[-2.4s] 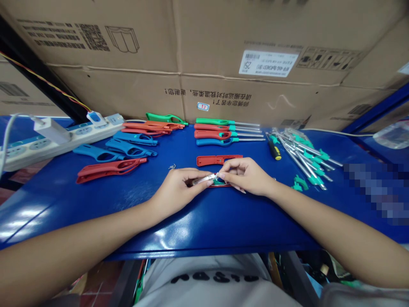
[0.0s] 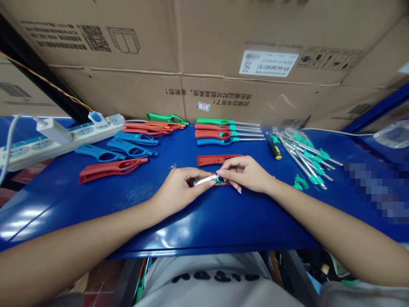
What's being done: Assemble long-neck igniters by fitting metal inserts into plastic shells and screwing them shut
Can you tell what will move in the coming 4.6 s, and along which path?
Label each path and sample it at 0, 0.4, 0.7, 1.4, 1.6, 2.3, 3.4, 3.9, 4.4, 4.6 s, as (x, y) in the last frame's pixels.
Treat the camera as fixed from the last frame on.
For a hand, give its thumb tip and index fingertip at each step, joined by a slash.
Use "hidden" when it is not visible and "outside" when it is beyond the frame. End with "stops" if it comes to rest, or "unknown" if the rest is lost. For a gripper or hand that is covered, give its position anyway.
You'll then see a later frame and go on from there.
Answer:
red igniter shell with green trigger and metal neck: (217, 182) (216, 180) (215, 180) (215, 180) (209, 180) (212, 177) (215, 179) stops
left hand: (215, 182)/(217, 178) (209, 180)/(209, 177) (204, 182)/(206, 178) (205, 181)/(203, 182) (205, 181)/(202, 183) (204, 181)/(202, 182) (206, 184)/(215, 182) (207, 185)/(216, 183) (208, 189)/(219, 184) (209, 189)/(221, 183)
right hand: (216, 174)/(221, 178) (221, 161)/(218, 170) (221, 160)/(219, 170) (220, 170)/(213, 173) (220, 188)/(207, 183) (223, 196)/(206, 184) (226, 180)/(224, 180) (228, 182)/(224, 181) (228, 180)/(225, 182) (228, 181)/(227, 183)

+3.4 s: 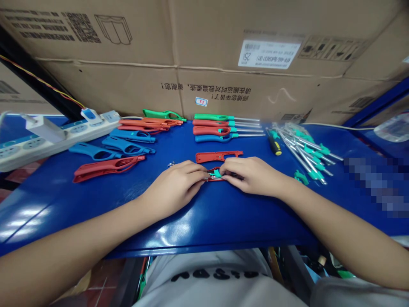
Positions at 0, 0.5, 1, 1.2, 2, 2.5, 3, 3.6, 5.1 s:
left hand: (204, 181)/(213, 180) (206, 183)/(215, 180) (207, 187)/(218, 181) (208, 186)/(220, 180) (208, 188)/(219, 185) stops
right hand: (225, 177)/(223, 177) (227, 178)/(223, 178) (227, 177)/(224, 179) (227, 178)/(226, 180) (228, 186)/(223, 184) (227, 189)/(223, 188) (227, 190)/(221, 189) (226, 189)/(222, 190) (227, 193)/(222, 192)

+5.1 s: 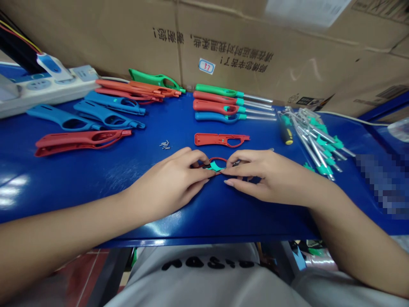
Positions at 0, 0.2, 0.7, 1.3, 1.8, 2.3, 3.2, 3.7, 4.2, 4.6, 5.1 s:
red igniter shell with green trigger and metal neck: (215, 167) (215, 167) (215, 167) (214, 167) (214, 168) (219, 168) (223, 162) (226, 162) (225, 163) (223, 162) (218, 162)
red plastic shell cover half: (220, 140) (220, 140) (220, 140) (220, 140) (220, 140) (219, 139) (223, 140) (224, 137) (220, 151) (220, 152) (217, 157)
left hand: (207, 179)/(219, 176) (207, 178)/(218, 176) (206, 178)/(216, 177) (206, 178)/(216, 177) (208, 177)/(213, 175) (207, 173)/(219, 171) (205, 167)/(216, 157) (207, 158)/(214, 144) (210, 164)/(222, 150) (211, 162)/(215, 149) (210, 167)/(210, 155)
right hand: (230, 184)/(223, 181) (231, 183)/(223, 181) (230, 183)/(222, 181) (230, 184)/(221, 182) (231, 185)/(217, 180) (241, 148)/(233, 145) (244, 145)/(243, 145) (244, 135)/(244, 141) (235, 143)/(234, 147) (230, 159)/(224, 143) (227, 167)/(222, 152)

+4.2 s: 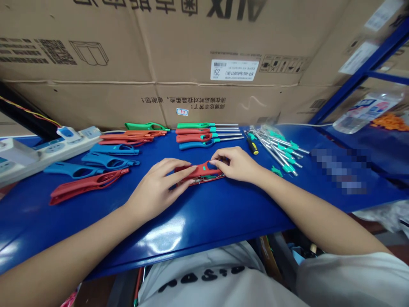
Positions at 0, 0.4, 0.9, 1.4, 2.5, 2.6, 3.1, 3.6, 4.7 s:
red igniter shell with green trigger and metal neck: (203, 179) (204, 179) (201, 180) (202, 181) (200, 167) (199, 168) (198, 177) (198, 176) (196, 169)
left hand: (192, 182)/(199, 170) (193, 181)/(195, 170) (194, 184)/(194, 175) (193, 186)/(195, 176) (185, 175)/(187, 169) (186, 175)/(187, 169) (193, 184)/(190, 182) (193, 184)/(195, 173) (189, 178)/(195, 167)
right hand: (212, 162)/(212, 166) (208, 175)/(203, 164) (208, 182)/(203, 172) (210, 183)/(205, 172) (211, 170)/(211, 166) (213, 168)/(214, 165) (205, 178)/(208, 174) (211, 179)/(205, 167) (225, 157)/(220, 152)

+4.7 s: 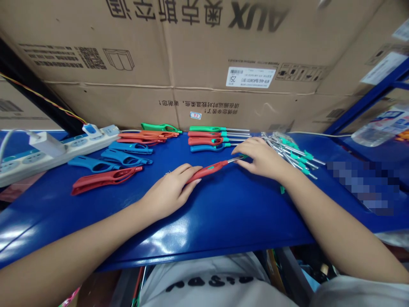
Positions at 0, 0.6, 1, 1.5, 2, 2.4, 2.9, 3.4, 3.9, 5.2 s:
small green neck collar: (243, 158) (240, 156) (225, 170) (227, 169) (225, 174) (225, 173) (228, 171) (229, 170) (235, 170) (235, 171)
left hand: (200, 181)/(205, 170) (197, 178)/(203, 166) (204, 185)/(205, 179) (202, 182)/(204, 177) (205, 182)/(197, 192) (206, 182)/(197, 193) (203, 184)/(204, 170) stops
right hand: (236, 162)/(231, 157) (239, 159)/(238, 161) (225, 174)/(221, 171) (228, 172)/(223, 171) (226, 176)/(226, 176) (226, 175)/(226, 176) (227, 175)/(228, 175) (228, 173)/(230, 173) (233, 175)/(237, 173) (258, 152)/(262, 145)

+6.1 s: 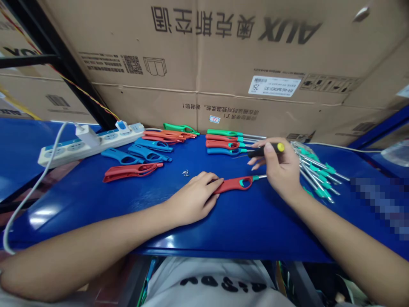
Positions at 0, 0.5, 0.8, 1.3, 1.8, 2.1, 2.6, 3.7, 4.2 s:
black and yellow screwdriver: (263, 151) (219, 154) (216, 159) (215, 160) (215, 160) (217, 158) (257, 144) (257, 155) (256, 156)
tiny metal screw: hidden hidden hidden hidden hidden (188, 169) (217, 159) (222, 177) (222, 177)
left hand: (216, 195)/(226, 182) (218, 198)/(231, 189) (218, 198)/(230, 188) (219, 198)/(231, 189) (218, 198)/(231, 188) (219, 197)/(230, 188) (216, 187)/(226, 179) (224, 182)/(221, 180) (223, 181)/(221, 182)
right hand: (266, 144)/(261, 146) (220, 150)/(218, 152) (219, 154)/(216, 156) (217, 154)/(215, 157) (217, 155)/(215, 157) (220, 151)/(218, 155) (266, 129)/(259, 139) (260, 138)/(253, 149) (260, 138)/(253, 149)

